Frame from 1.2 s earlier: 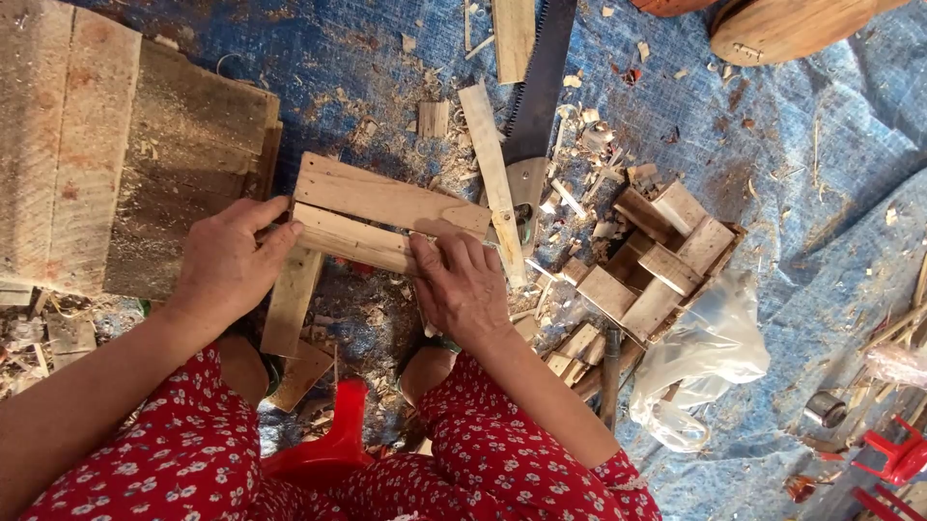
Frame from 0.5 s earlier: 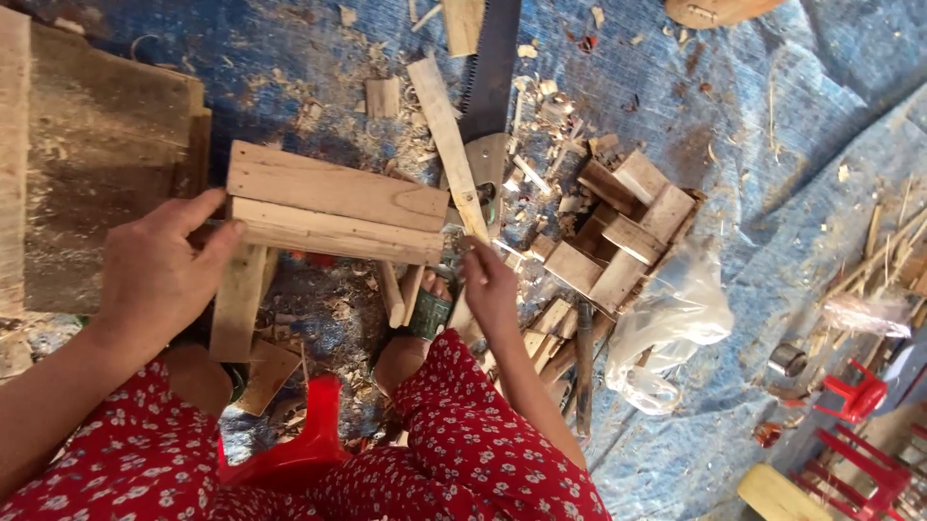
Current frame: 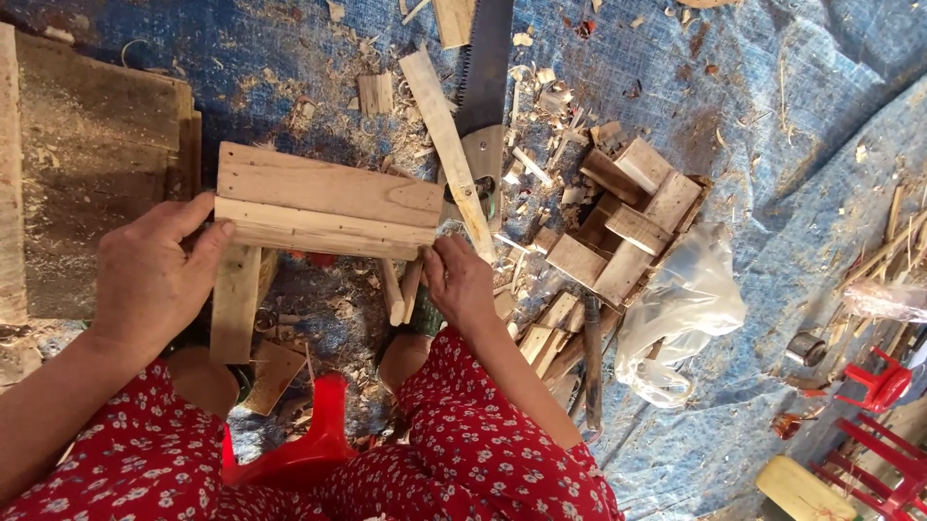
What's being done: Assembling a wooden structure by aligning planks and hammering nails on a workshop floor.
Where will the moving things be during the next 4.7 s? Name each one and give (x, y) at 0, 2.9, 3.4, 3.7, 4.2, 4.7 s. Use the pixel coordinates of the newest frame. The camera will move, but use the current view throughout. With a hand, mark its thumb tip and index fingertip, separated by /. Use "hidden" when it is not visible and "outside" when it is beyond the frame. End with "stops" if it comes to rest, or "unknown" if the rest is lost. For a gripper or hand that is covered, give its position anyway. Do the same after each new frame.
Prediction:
wooden assembly of short slats: (629, 221) (622, 121) (633, 118) stops
right hand: (427, 250)/(433, 264) (603, 165)/(603, 147) (522, 240)/(520, 234) (510, 235)/(512, 231) (507, 288)/(521, 273) (462, 308)/(474, 264)

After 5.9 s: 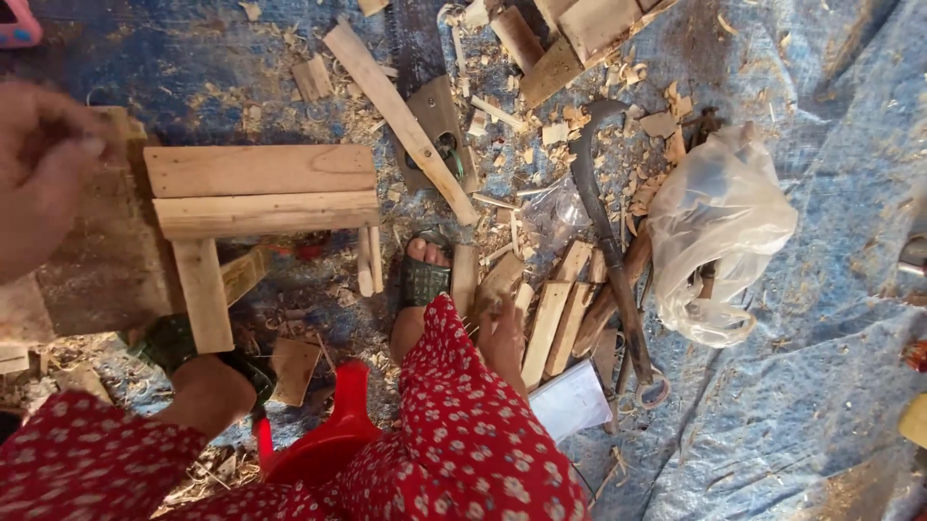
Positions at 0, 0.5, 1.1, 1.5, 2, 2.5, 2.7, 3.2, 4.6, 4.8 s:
claw hammer: hidden hidden (552, 343) (384, 256) (362, 209) (321, 226) (296, 226) (227, 242) (262, 230) (264, 232)
small metal nail: hidden hidden (164, 210) (159, 192) (164, 200) (175, 198) (179, 197) (190, 195) stops
right hand: (489, 307)/(497, 292) (466, 343)/(480, 333) (524, 343)/(528, 345) (344, 258)/(359, 229) (345, 210)/(348, 183) (301, 230)/(325, 233) (276, 237)/(303, 239) (182, 238)/(181, 185) (227, 246)/(236, 236) (233, 250)/(249, 243)

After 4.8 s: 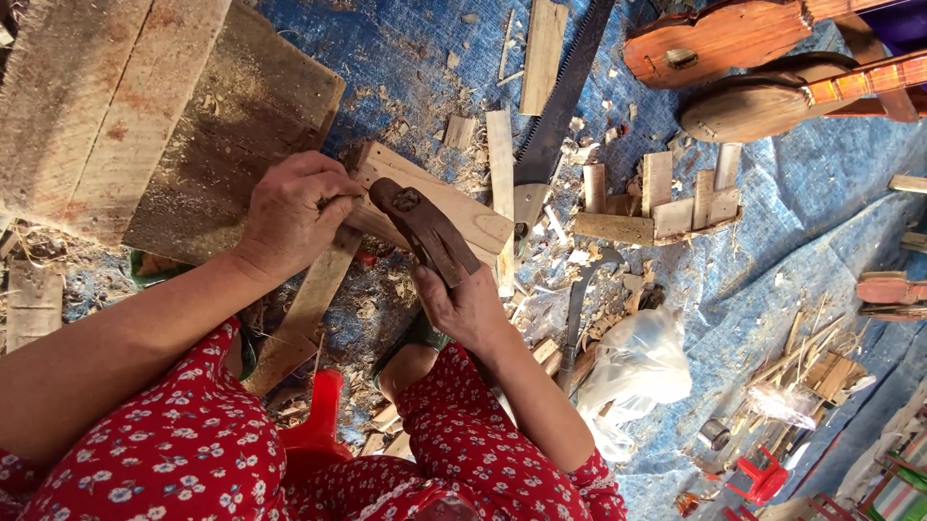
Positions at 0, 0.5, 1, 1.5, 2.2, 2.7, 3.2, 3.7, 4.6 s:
claw hammer: (445, 268) (434, 263) (442, 268) (428, 262) (487, 262) (479, 273) (446, 270) (436, 268) (429, 261)
left hand: (349, 189)/(358, 189) (350, 194)/(358, 196) (353, 196)/(356, 196) (352, 194)/(356, 191) (348, 196)/(354, 179) (349, 227)/(369, 180) (350, 226)/(360, 181) (353, 199)/(364, 193) (354, 205)/(359, 195)
right hand: (417, 271)/(417, 266) (409, 271)/(412, 260) (412, 265)/(403, 234) (408, 274)/(398, 249) (469, 264)/(464, 220) (462, 263)/(471, 213) (427, 272)/(421, 224) (416, 271)/(403, 251) (408, 277)/(398, 242)

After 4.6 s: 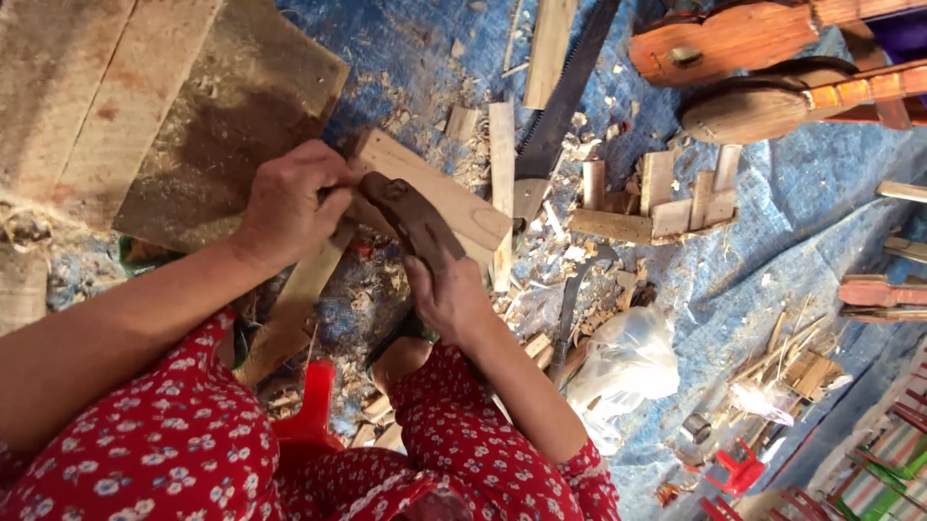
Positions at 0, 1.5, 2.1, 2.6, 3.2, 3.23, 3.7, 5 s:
claw hammer: (432, 255) (447, 271) (465, 260) (439, 259) (449, 252) (458, 253) (528, 270) (435, 269)
left hand: (356, 195)/(361, 185) (354, 198)/(358, 182) (355, 216)/(356, 185) (356, 212)/(354, 186) (353, 210)/(358, 182) (353, 213)/(359, 185) (352, 214)/(375, 153) (364, 180)/(360, 182)
right hand: (410, 270)/(401, 234) (425, 274)/(415, 249) (443, 259)/(438, 206) (414, 271)/(404, 248) (415, 252)/(403, 222) (422, 244)/(407, 205) (521, 268)/(529, 240) (414, 273)/(418, 233)

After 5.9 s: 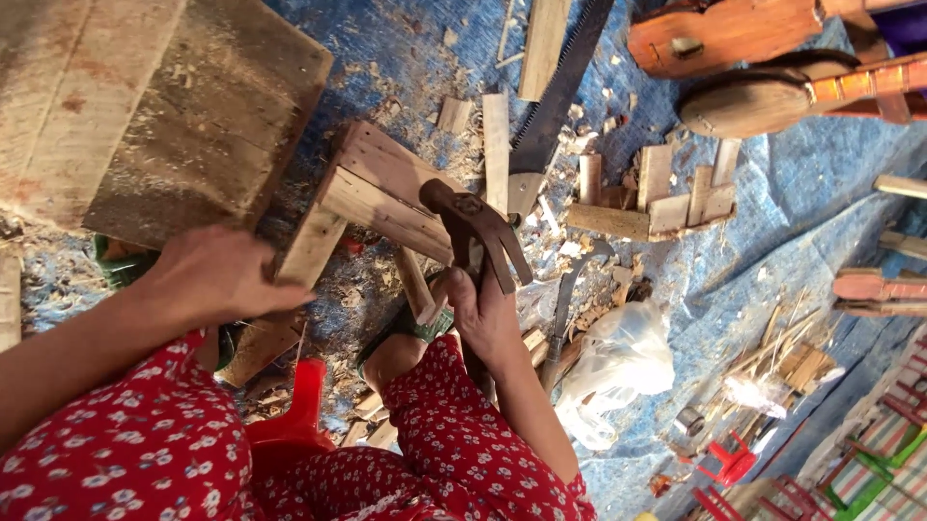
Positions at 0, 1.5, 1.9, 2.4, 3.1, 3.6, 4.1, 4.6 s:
claw hammer: (472, 266) (444, 251) (431, 255) (422, 241) (476, 263) (431, 269) (441, 264) (449, 250)
left hand: (313, 297)/(262, 288) (349, 208)/(350, 162) (342, 201)/(349, 164) (341, 200)/(349, 164) (341, 205)/(340, 177) (348, 168)/(326, 188) (344, 206)/(338, 169) (343, 202)/(340, 163)
right hand: (457, 273)/(462, 236) (415, 254)/(408, 203) (407, 266)/(395, 232) (398, 247)/(381, 186) (440, 264)/(437, 195) (408, 280)/(413, 238) (408, 265)/(403, 242) (411, 250)/(396, 206)

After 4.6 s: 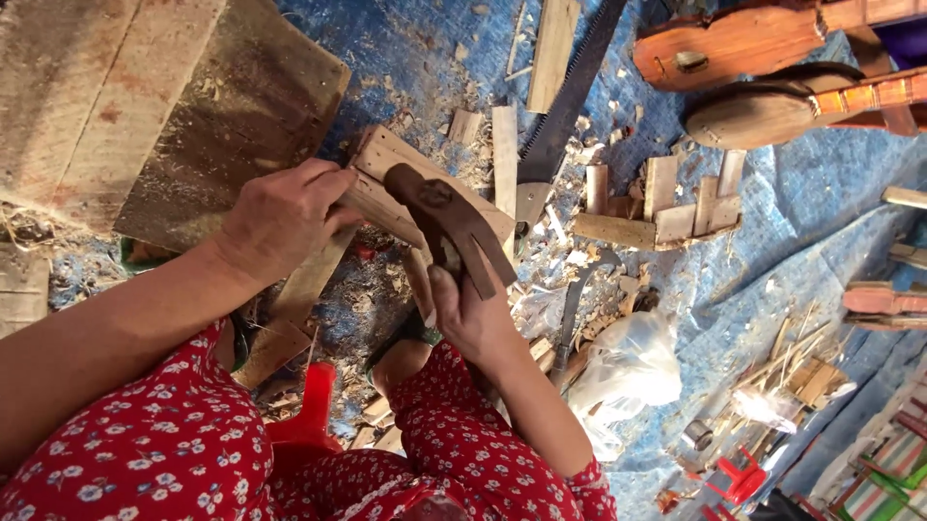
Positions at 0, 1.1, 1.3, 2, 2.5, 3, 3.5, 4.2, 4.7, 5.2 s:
narrow wooden plank: (388, 213) (387, 209) (413, 235) (370, 212) (362, 206) (386, 227) (408, 221) (407, 227) (388, 217) (466, 231)
claw hammer: (458, 256) (464, 281) (531, 281) (395, 307) (384, 297) (420, 319) (377, 325) (356, 332) stops
left hand: (355, 211)/(352, 174) (352, 189)/(348, 178) (353, 193)/(349, 170) (350, 209)/(396, 133) (350, 216)/(388, 152) (352, 217)/(370, 133) (354, 188)/(339, 156) (342, 224)/(330, 170) (336, 229)/(326, 181) (322, 235)/(311, 227)
right hand: (422, 256)/(407, 214) (433, 297)/(452, 313) (485, 292)/(507, 247) (382, 288)/(428, 241) (371, 278)/(426, 231) (399, 296)/(465, 259) (376, 295)/(418, 277) (377, 276)/(388, 251) (422, 246)/(418, 224) (487, 266)/(490, 251)

